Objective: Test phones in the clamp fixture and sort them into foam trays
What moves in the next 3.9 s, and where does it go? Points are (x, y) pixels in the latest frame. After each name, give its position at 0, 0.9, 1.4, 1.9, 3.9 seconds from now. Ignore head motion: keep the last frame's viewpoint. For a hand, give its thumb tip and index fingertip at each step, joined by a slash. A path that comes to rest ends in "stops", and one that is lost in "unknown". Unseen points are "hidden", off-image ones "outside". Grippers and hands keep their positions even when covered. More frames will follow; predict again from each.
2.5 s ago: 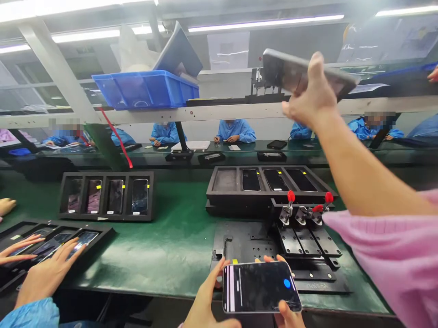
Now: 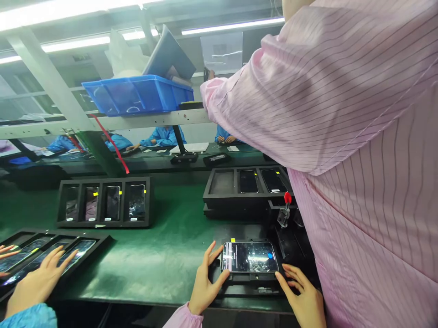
left hand: (227, 270)/(215, 242) (225, 269)/(232, 239) (225, 283)/(216, 246) (225, 280)/(215, 244) (230, 281)/(224, 250)
right hand: (280, 275)/(284, 268) (279, 272)/(284, 271) (290, 279)/(291, 277) unknown

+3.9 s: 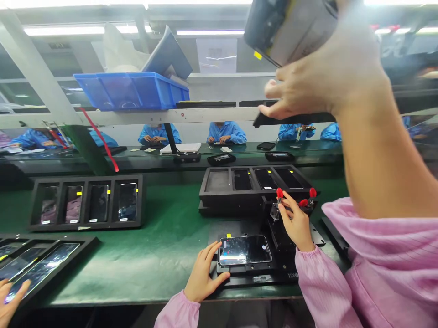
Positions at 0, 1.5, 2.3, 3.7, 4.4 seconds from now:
smartphone with yellow tag: (245, 250) (261, 245) stops
red-tipped toggle clamp lever: (280, 194) (279, 193) (280, 193) (284, 212) (277, 220)
black sliding phone holder: (248, 263) (265, 257) stops
left hand: (227, 273)/(221, 244) (230, 258)/(225, 239) (236, 251)/(240, 237) (218, 252)/(215, 239) (233, 266)/(234, 245)
right hand: (285, 197)/(279, 189) (280, 199)/(282, 184) (281, 199)/(280, 183) (289, 214)/(285, 207) (274, 240)/(279, 222)

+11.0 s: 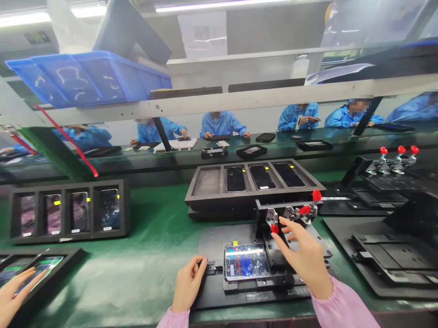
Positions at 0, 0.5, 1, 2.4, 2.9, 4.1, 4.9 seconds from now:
smartphone with yellow tag: (252, 261) (252, 261) (252, 261) (252, 262) (255, 261) (265, 260) (265, 260)
red-tipped toggle clamp lever: (274, 230) (275, 228) (280, 203) stops
red-tipped toggle clamp lever: (305, 210) (305, 210) (305, 210) (304, 210) (303, 208) (305, 224) (291, 225)
black sliding phone holder: (255, 278) (255, 278) (255, 278) (255, 279) (259, 278) (273, 276) (273, 276)
left hand: (206, 261)/(206, 264) (206, 261)/(206, 264) (206, 261)/(205, 264) (230, 287)/(227, 246) (233, 296)/(236, 233) (240, 296)/(229, 239) (249, 295)/(245, 252)
right hand: (278, 234)/(281, 220) (274, 229)/(274, 211) (285, 227)/(281, 217) (306, 216)/(308, 204) (306, 215)/(307, 204) (311, 237)/(308, 227) (296, 241)/(294, 229)

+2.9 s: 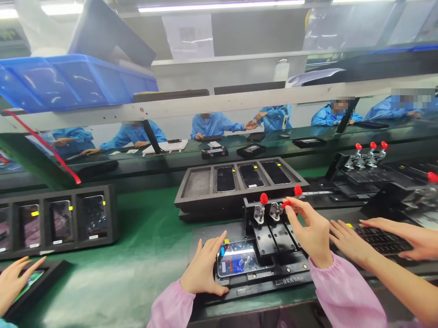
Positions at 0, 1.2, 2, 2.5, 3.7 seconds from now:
smartphone with yellow tag: (244, 257) (254, 255) stops
red-tipped toggle clamp lever: (286, 204) (288, 218) (278, 221) stops
black sliding phone holder: (247, 272) (261, 270) stops
left hand: (224, 292)/(225, 232) (230, 292)/(219, 238) (239, 290)/(235, 249) (239, 283)/(229, 239) (194, 262)/(189, 248)
right hand: (288, 210)/(288, 200) (293, 230)/(290, 221) (281, 235)/(279, 224) (314, 264)/(308, 253) (309, 262)/(314, 250)

